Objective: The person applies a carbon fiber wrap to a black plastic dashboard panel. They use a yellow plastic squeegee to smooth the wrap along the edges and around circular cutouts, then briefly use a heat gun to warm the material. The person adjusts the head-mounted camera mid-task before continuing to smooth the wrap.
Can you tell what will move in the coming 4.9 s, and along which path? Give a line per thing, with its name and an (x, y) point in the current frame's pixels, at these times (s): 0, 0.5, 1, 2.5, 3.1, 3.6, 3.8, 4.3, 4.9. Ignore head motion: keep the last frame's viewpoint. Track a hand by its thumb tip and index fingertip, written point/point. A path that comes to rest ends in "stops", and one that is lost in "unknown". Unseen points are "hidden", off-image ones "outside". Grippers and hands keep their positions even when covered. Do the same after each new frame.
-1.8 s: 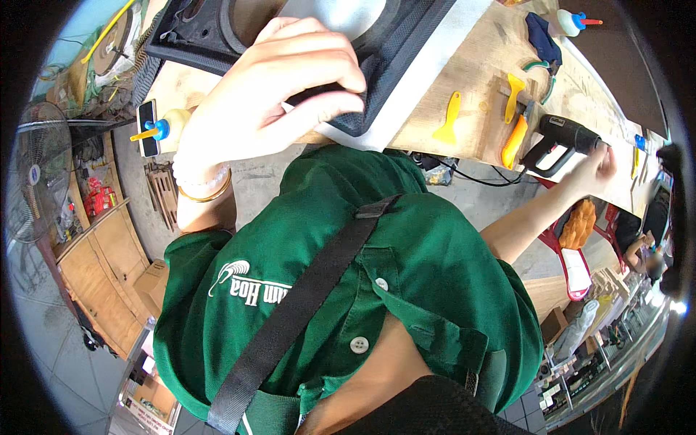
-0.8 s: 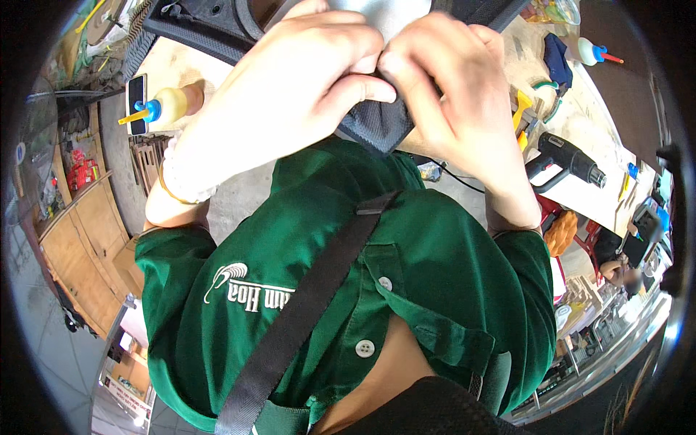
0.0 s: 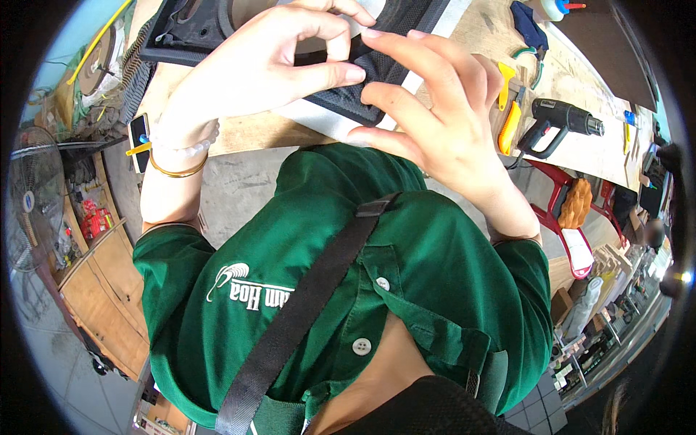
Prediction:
black speaker cabinet with round cutouts: (304, 33) (316, 24) (319, 23) (308, 29) (310, 26) (323, 11) (320, 11) (328, 12) (329, 25)
yellow plastic squeegee: (447, 118) (447, 118) (439, 118) (358, 48) outside (481, 26) (466, 35) (358, 46) (358, 9)
left hand: (354, 80)/(347, 64) (361, 89)/(334, 74) (357, 94)/(342, 80) (305, 12)/(302, 9) (345, 82)/(352, 48) (365, 87)/(341, 69) (363, 85)/(333, 70) (358, 77)/(359, 55) outside
right hand: (369, 137)/(381, 103) (446, 83)/(462, 79) (434, 127)/(446, 129) (362, 72)/(355, 67) outside (463, 59)/(456, 41) (448, 70)/(436, 53) (410, 73)/(380, 70) (406, 54)/(388, 53)

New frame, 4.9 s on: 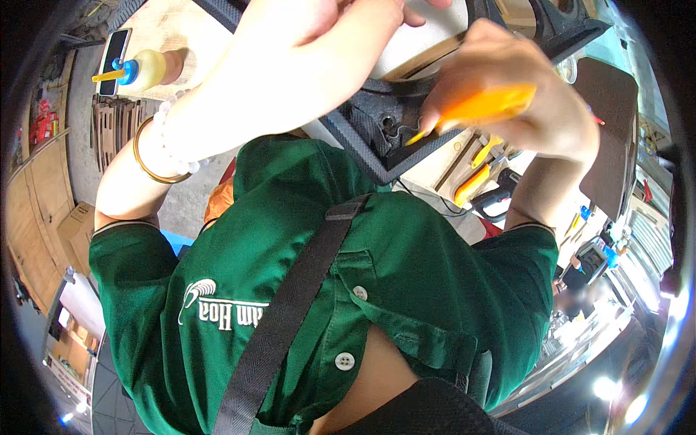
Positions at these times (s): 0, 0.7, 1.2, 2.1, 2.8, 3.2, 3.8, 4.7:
black speaker cabinet with round cutouts: (402, 60) (403, 75) (383, 49) (378, 52) (364, 36) (362, 46) (359, 33) outside
yellow plastic squeegee: (473, 109) (436, 178) (576, 105) (428, 184) (327, 53) (322, 24) (334, 72) (570, 21)
left hand: outside outside (355, 190)/(378, 140) outside outside outside outside (419, 14)/outside
right hand: (451, 130)/(435, 119) (433, 159)/(408, 139) (558, 102)/(556, 85) (449, 148)/(419, 148) (346, 89)/(365, 89) (332, 61)/(349, 63) (349, 90)/(354, 86) (570, 41)/(578, 19)

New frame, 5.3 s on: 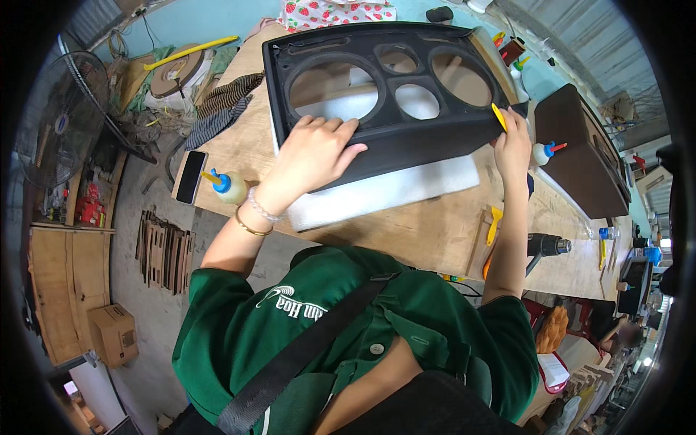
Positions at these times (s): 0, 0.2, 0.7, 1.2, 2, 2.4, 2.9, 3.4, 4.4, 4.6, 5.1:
black speaker cabinet with round cutouts: (389, 100) (384, 106) (373, 113) (381, 110) (373, 109) (364, 109) (370, 110) (364, 107) (373, 110) (372, 109) (367, 106)
yellow plastic squeegee: (499, 116) (498, 144) (432, 111) (332, 35) (334, 35) (332, 35) (334, 35) (353, 34) (342, 47) (336, 50) (333, 51)
glue bottle with blue cap and yellow nozzle: (228, 187) (228, 187) (228, 187) (228, 187) (228, 187) (228, 187) (238, 191) (204, 167) (224, 173) stops
left hand: (357, 150)/(351, 125) (335, 160)/(334, 134) (291, 48)/(287, 24) (299, 49)/(292, 34) (296, 48)/(295, 34) (280, 59)/(271, 41) (250, 209)/(241, 225) (241, 150)/(243, 163) (313, 61)/(311, 60) (308, 58)/(306, 57) (292, 49)/(292, 44)
right hand: (506, 132)/(503, 110) (509, 161)/(504, 139) (447, 121)/(428, 97) (330, 48)/(333, 36) (330, 49)/(338, 38) (328, 47)/(334, 38) (326, 49)/(333, 43) (339, 39)/(332, 32) (345, 54)/(334, 40) (344, 56)/(329, 41) (332, 56)/(326, 41)

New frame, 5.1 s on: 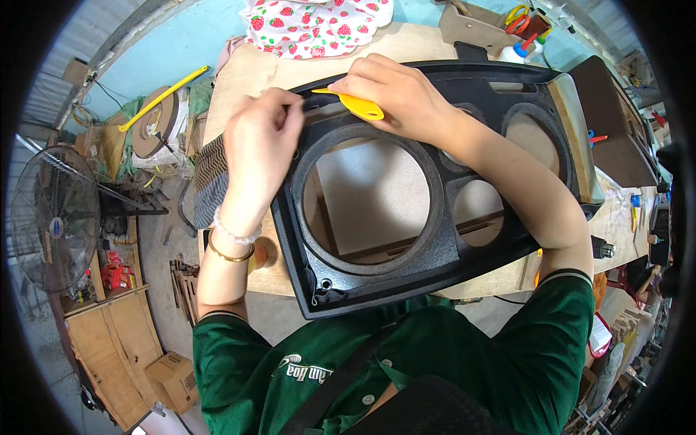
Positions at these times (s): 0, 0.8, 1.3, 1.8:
yellow plastic squeegee: (353, 103) (343, 120) (344, 109) (357, 88)
left hand: (288, 108)/(285, 100) (262, 107)/(274, 94) (264, 107)/(275, 95) (276, 104)/(276, 95)
right hand: (352, 108)/(340, 91) (351, 110)/(335, 99) (351, 105)/(336, 94) (349, 95)/(333, 75)

